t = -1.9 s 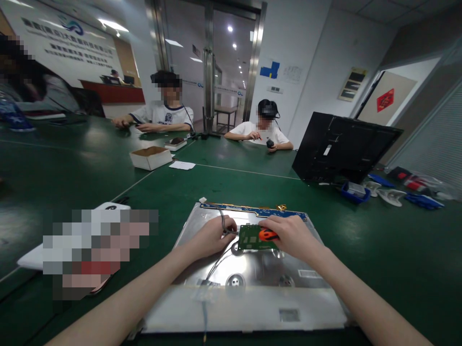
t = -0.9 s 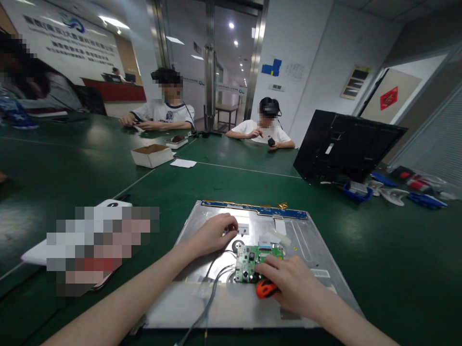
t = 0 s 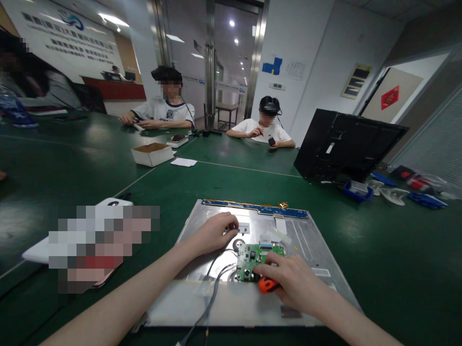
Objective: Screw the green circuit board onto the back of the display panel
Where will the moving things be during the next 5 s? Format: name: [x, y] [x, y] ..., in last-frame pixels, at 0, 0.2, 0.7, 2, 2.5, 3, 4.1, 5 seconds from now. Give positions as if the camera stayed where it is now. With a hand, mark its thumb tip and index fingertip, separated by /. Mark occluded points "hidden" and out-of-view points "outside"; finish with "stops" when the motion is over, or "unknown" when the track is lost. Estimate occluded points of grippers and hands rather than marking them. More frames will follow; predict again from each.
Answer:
green circuit board with cables: [260, 262] [260, 262] [268, 257] stops
orange and black screwdriver: [271, 284] [276, 276] [303, 237] [282, 220] [283, 219] [281, 219] [281, 219] [284, 192]
left hand: [234, 231]/[236, 232] [235, 231]/[237, 232] [236, 230]/[239, 229] [243, 225]/[244, 228] [250, 240]/[251, 243] [250, 239]/[252, 243] [252, 237]/[253, 243] [249, 240]/[251, 243]
right hand: [277, 287]/[254, 273] [279, 277]/[256, 262] [303, 211]/[283, 230] [287, 197]/[272, 215] [287, 197]/[272, 214] [287, 196]/[272, 214] [286, 195]/[273, 212] [272, 197]/[282, 190]

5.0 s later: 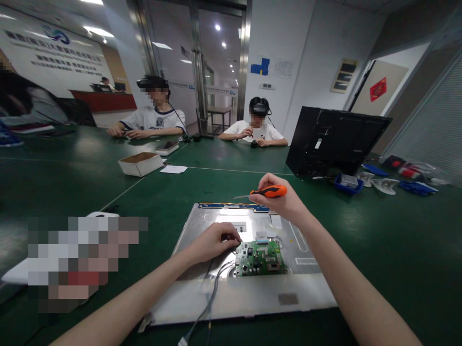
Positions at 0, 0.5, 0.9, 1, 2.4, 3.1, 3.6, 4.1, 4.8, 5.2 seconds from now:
orange and black screwdriver: [263, 193] [249, 208] [246, 212] [245, 212] [242, 216] stops
right hand: [251, 199]/[262, 191] [247, 215]/[245, 196] [246, 215]/[242, 207] [246, 216]/[242, 208] [235, 221]/[243, 213] [241, 221]/[241, 215] [236, 217]/[245, 214] [244, 215]/[243, 211] [238, 214]/[245, 210] [245, 213]/[242, 210]

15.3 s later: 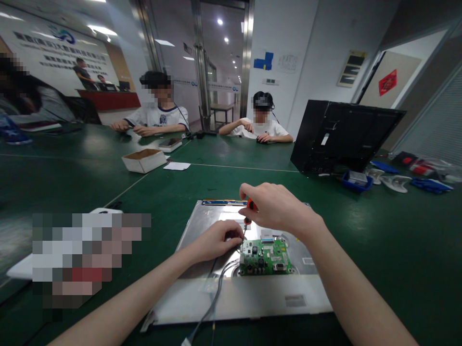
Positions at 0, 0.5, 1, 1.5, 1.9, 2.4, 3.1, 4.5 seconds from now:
right hand: [245, 210]/[245, 203] [251, 213]/[243, 207] [250, 215]/[243, 206] [244, 210]/[246, 203] [252, 216]/[243, 209] [241, 216]/[242, 207] [243, 212]/[244, 204] [250, 212]/[244, 208]

